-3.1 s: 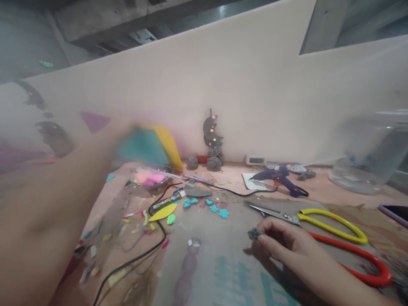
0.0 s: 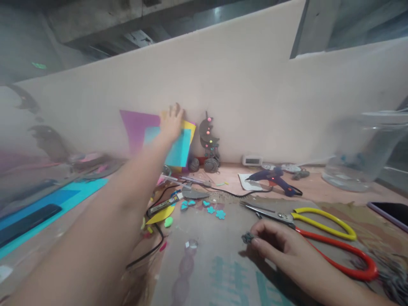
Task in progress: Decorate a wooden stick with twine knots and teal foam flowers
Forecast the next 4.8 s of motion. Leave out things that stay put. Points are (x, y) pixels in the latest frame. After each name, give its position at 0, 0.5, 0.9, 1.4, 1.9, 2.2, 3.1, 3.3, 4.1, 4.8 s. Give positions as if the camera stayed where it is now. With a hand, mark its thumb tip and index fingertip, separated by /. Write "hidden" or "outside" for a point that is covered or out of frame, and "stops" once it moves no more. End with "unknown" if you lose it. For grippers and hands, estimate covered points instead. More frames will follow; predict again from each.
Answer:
stack of purple, yellow and teal foam sheets: (158, 138) (157, 141) (157, 141) (166, 145) (166, 146) stops
small grey twine knot: (247, 238) (247, 239) (247, 239) (246, 239) (253, 229) (259, 239) (266, 242) (264, 237) (271, 251) (269, 248)
left hand: (181, 127)/(182, 116) (192, 138)/(170, 125) (186, 146)/(176, 130) (203, 147)/(186, 132) (204, 150)/(194, 135) (244, 199)/(244, 204) (266, 248)/(264, 249) (264, 242)/(259, 247) (268, 256)/(266, 263) (272, 258)/(266, 262)
right hand: (247, 238)/(253, 245) (243, 240)/(253, 245) (246, 242)/(254, 246) (246, 241)/(253, 245) (255, 236)/(258, 236) (262, 246)/(267, 247) (268, 249)/(271, 245) (269, 255)/(267, 245) (275, 247)/(272, 250) (272, 248)/(275, 255)

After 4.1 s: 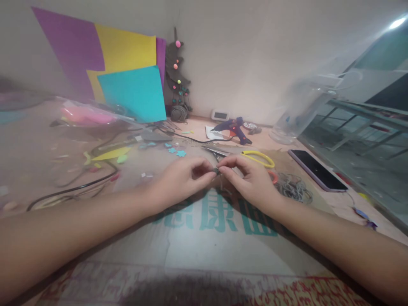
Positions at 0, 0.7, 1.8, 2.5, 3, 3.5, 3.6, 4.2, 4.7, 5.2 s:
small grey twine knot: (217, 171) (216, 169) (216, 167) (215, 169) (215, 163) stops
left hand: (213, 174)/(211, 180) (216, 175)/(212, 179) (214, 169)/(212, 174) (216, 172)/(211, 178) (215, 166)/(209, 173) (209, 158)/(206, 166) (209, 162)/(208, 163) (205, 165)/(209, 162) (211, 164)/(213, 153) (213, 168)/(216, 159)

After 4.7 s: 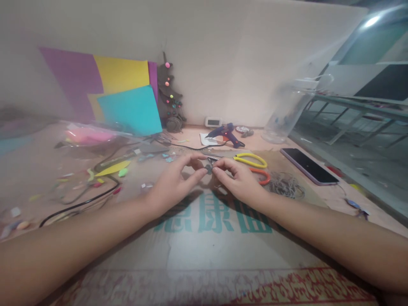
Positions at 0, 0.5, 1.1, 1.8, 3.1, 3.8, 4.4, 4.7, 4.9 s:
left hand: (204, 170)/(205, 159) (206, 173)/(209, 164) (207, 170)/(204, 176) (204, 167)/(204, 175) (203, 169)/(200, 174) (204, 171)/(201, 177) (206, 175)/(203, 181) (205, 173)/(202, 179) (206, 174)/(203, 177)
right hand: (213, 170)/(214, 175) (213, 170)/(213, 175) (213, 168)/(213, 171) (212, 170)/(209, 171) (213, 170)/(211, 161) (215, 167)/(215, 168) (216, 166)/(217, 177) (210, 172)/(210, 168) (211, 172)/(213, 174)

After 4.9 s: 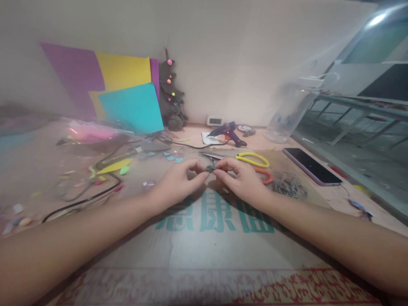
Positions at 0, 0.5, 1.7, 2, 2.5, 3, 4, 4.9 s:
small grey twine knot: (210, 169) (209, 168) (208, 167) (208, 165) (206, 162) stops
dark blue hot glue gun: (227, 130) (227, 130) (248, 127) (250, 159) (248, 166) stops
left hand: (208, 173)/(205, 176) (206, 170)/(204, 174) (207, 169)/(203, 174) (206, 167)/(203, 172) (203, 164)/(201, 169) stops
right hand: (213, 171)/(215, 173) (225, 152)/(225, 150) (238, 137)/(235, 140) (238, 164)/(239, 167) (233, 171)/(242, 173) stops

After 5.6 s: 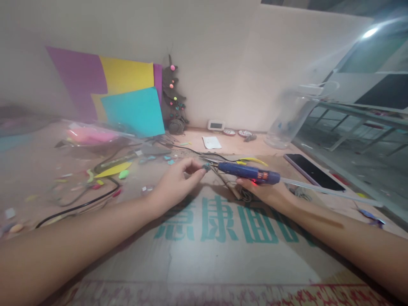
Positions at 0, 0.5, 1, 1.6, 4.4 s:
dark blue hot glue gun: (249, 173) (249, 173) (248, 174) (247, 173) (231, 138)

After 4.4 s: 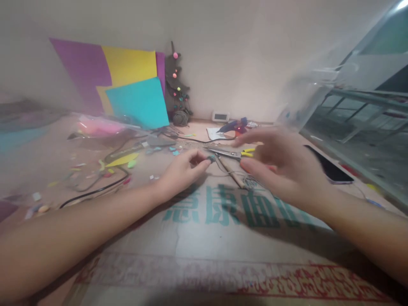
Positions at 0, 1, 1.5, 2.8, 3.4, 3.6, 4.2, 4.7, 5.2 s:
small grey twine knot: (212, 158) (214, 160) (214, 162) (216, 165) (216, 165) (213, 161) (213, 160) (215, 161) (216, 164)

